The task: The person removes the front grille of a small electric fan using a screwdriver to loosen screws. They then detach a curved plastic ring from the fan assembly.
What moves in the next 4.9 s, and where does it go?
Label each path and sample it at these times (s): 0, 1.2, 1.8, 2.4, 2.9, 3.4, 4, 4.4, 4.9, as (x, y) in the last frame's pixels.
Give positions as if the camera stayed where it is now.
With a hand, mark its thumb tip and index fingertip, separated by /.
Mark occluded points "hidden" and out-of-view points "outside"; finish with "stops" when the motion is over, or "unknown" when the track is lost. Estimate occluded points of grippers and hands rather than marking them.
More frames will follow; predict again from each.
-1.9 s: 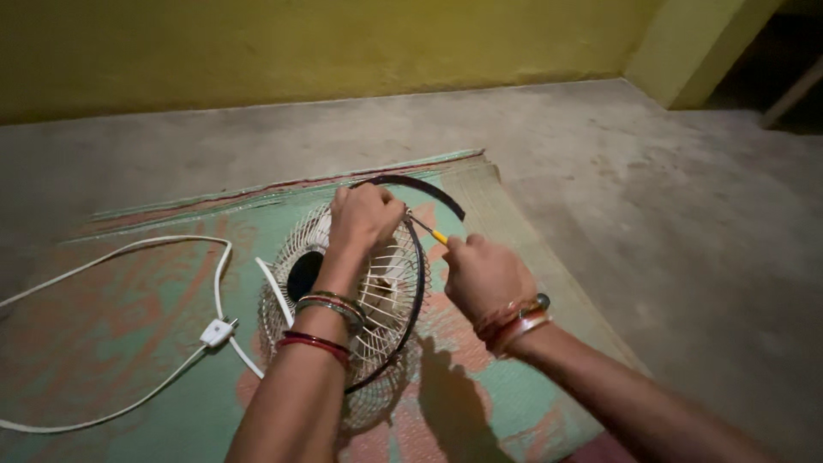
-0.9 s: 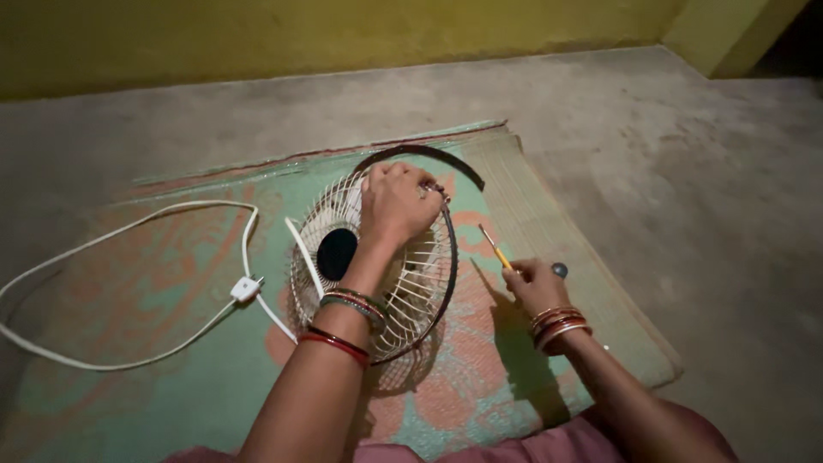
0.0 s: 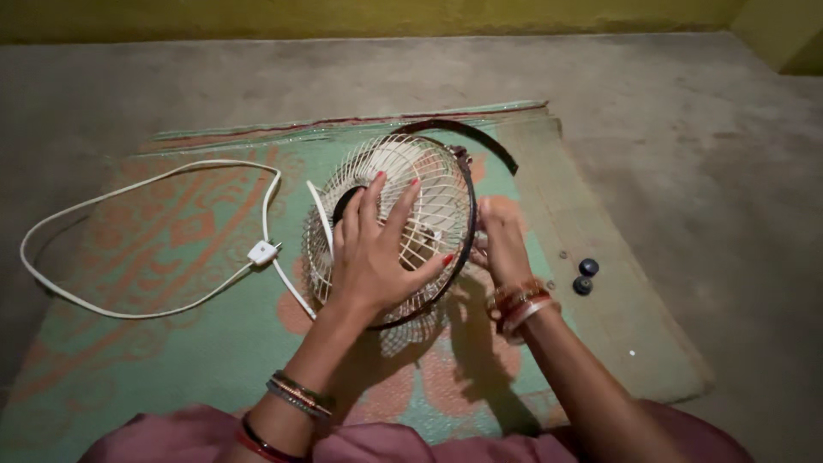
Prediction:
small white wire-cage fan: (392, 231) (400, 233) (432, 236) (435, 235) (380, 228) (374, 216) (351, 195) (365, 185) (361, 185)
left hand: (443, 260)/(415, 182) (449, 287)/(437, 206) (407, 234)/(395, 190) (266, 237)/(268, 228) (286, 247)/(284, 228) (451, 249)/(402, 150) (373, 192)/(319, 130) (383, 187)/(332, 127) (382, 183)/(328, 123)
right hand: (488, 203)/(467, 217) (475, 175)/(505, 172) (476, 202)/(494, 177) (488, 206)/(541, 185) (464, 172)/(465, 186) (455, 172)/(446, 163) (478, 167)/(474, 172) (497, 168)/(502, 157) (489, 208)/(499, 203)

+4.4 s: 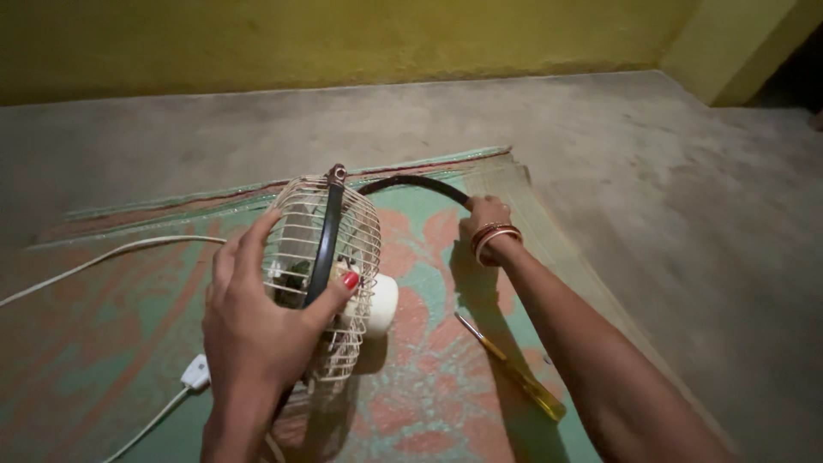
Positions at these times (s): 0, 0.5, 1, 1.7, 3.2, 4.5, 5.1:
small white wire-cage fan: (319, 283) (314, 283) (300, 284) (309, 288) (355, 322) (338, 310) (341, 306)
curved dark brown band: (414, 180) (422, 193) (419, 225) (424, 229) (818, 269) hidden (502, 372)
left hand: (343, 283)/(270, 213) (341, 278)/(265, 208) (336, 269)/(232, 212) (340, 284)/(241, 214) (408, 395)/(388, 271) (408, 367)/(370, 246) (416, 348)/(370, 239)
right hand: (468, 219)/(471, 206) (464, 264)/(474, 257) (448, 295)/(472, 285) (461, 275)/(459, 285) (639, 290)/(632, 314) (561, 298)/(517, 320) (550, 315)/(516, 334)

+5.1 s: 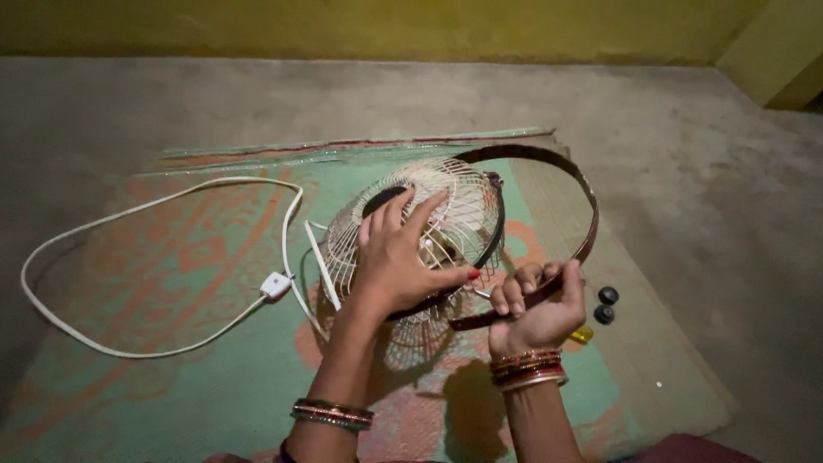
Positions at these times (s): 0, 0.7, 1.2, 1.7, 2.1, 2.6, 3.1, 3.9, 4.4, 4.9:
small white wire-cage fan: (414, 240) (422, 241) (421, 243) (422, 237) (424, 239) (433, 238) (425, 239) stops
curved dark brown band: (586, 188) (651, 180) (565, 214) (543, 229) (528, 218) stops
small metal washer: (584, 281) (584, 281) (584, 281) (584, 281) (592, 278) (583, 282) (506, 285) (470, 289) stops
left hand: (470, 278)/(441, 191) (474, 279)/(446, 193) (476, 277)/(439, 196) (478, 272)/(441, 195) (479, 268)/(438, 195) (480, 267)/(457, 196) (473, 269)/(460, 207) (476, 259)/(465, 208) stops
right hand: (581, 262)/(552, 274) (634, 246)/(603, 262) (524, 266)/(531, 262) (520, 287)/(532, 296) (589, 282)/(589, 272) (579, 283)/(583, 279) (505, 289)/(507, 287) (478, 296)/(478, 288) (478, 297)/(474, 287) (473, 300)/(474, 278)

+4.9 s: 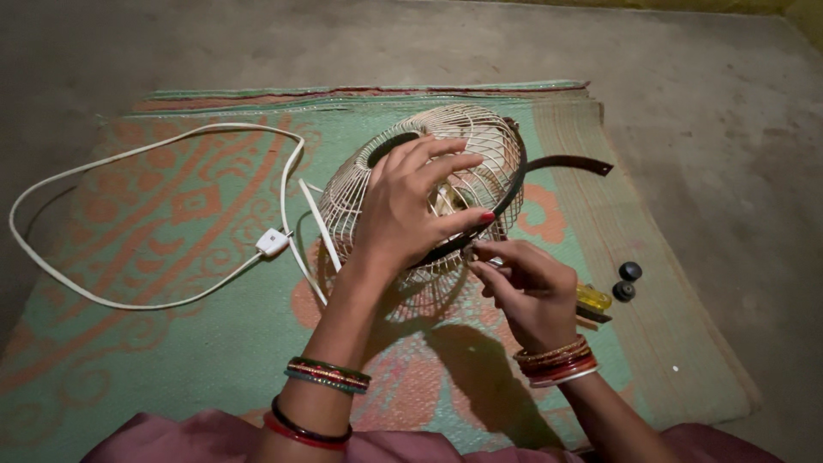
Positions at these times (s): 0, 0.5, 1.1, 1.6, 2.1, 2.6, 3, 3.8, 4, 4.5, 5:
curved dark brown band: (543, 162) (543, 162) (543, 162) (543, 162) (506, 209) (512, 213) (583, 156) (678, 122) (661, 113) (633, 105) (604, 105)
left hand: (486, 221)/(475, 161) (487, 215)/(478, 162) (464, 236)/(494, 204) (478, 247)/(494, 203) (472, 243)/(491, 202) (472, 243)/(490, 206) (475, 245)/(491, 205) (475, 245)/(491, 205) (477, 245)/(494, 204) stops
right hand: (478, 265)/(480, 242) (475, 260)/(477, 240) (473, 259)/(482, 243) (474, 264)/(487, 245) (523, 292)/(536, 276) (537, 267)/(548, 266) (595, 225)/(614, 220) (639, 218)/(622, 226) (624, 219)/(602, 230) (607, 210)/(577, 223) (592, 198)/(567, 211)

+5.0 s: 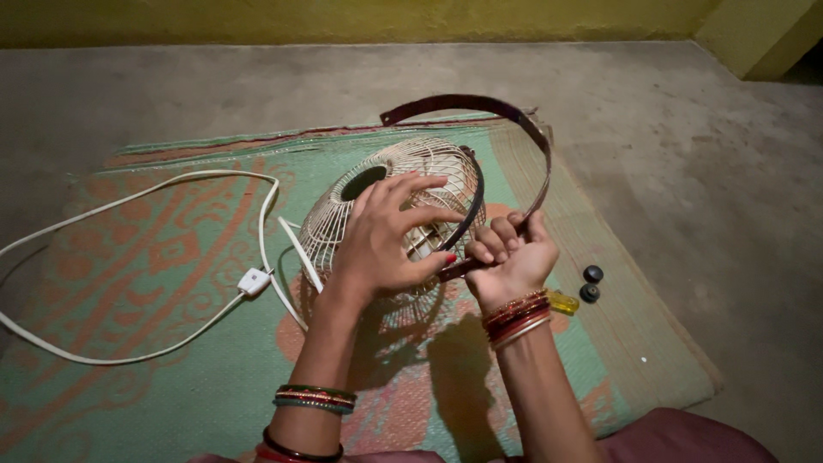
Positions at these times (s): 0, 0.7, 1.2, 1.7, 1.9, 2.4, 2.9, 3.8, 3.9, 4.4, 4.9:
curved dark brown band: (534, 131) (504, 122) (525, 173) (526, 210) (532, 176) (497, 172) (495, 177) (467, 164) (470, 165) (485, 169) (489, 173)
left hand: (442, 260)/(456, 220) (451, 264)/(454, 218) (456, 267)/(456, 215) (455, 269)/(459, 218) (455, 270)/(460, 222) (459, 255)/(463, 214) (456, 284)/(473, 225) (458, 264)/(470, 230) stops
right hand: (541, 210)/(520, 223) (519, 182)/(501, 201) (535, 191)/(502, 202) (516, 213)/(517, 220) (524, 204)/(529, 222) (492, 167)/(487, 172) (492, 184)/(477, 178) (476, 137)/(465, 173) (482, 143)/(463, 182) (578, 248)/(568, 254) (583, 288)/(584, 279)

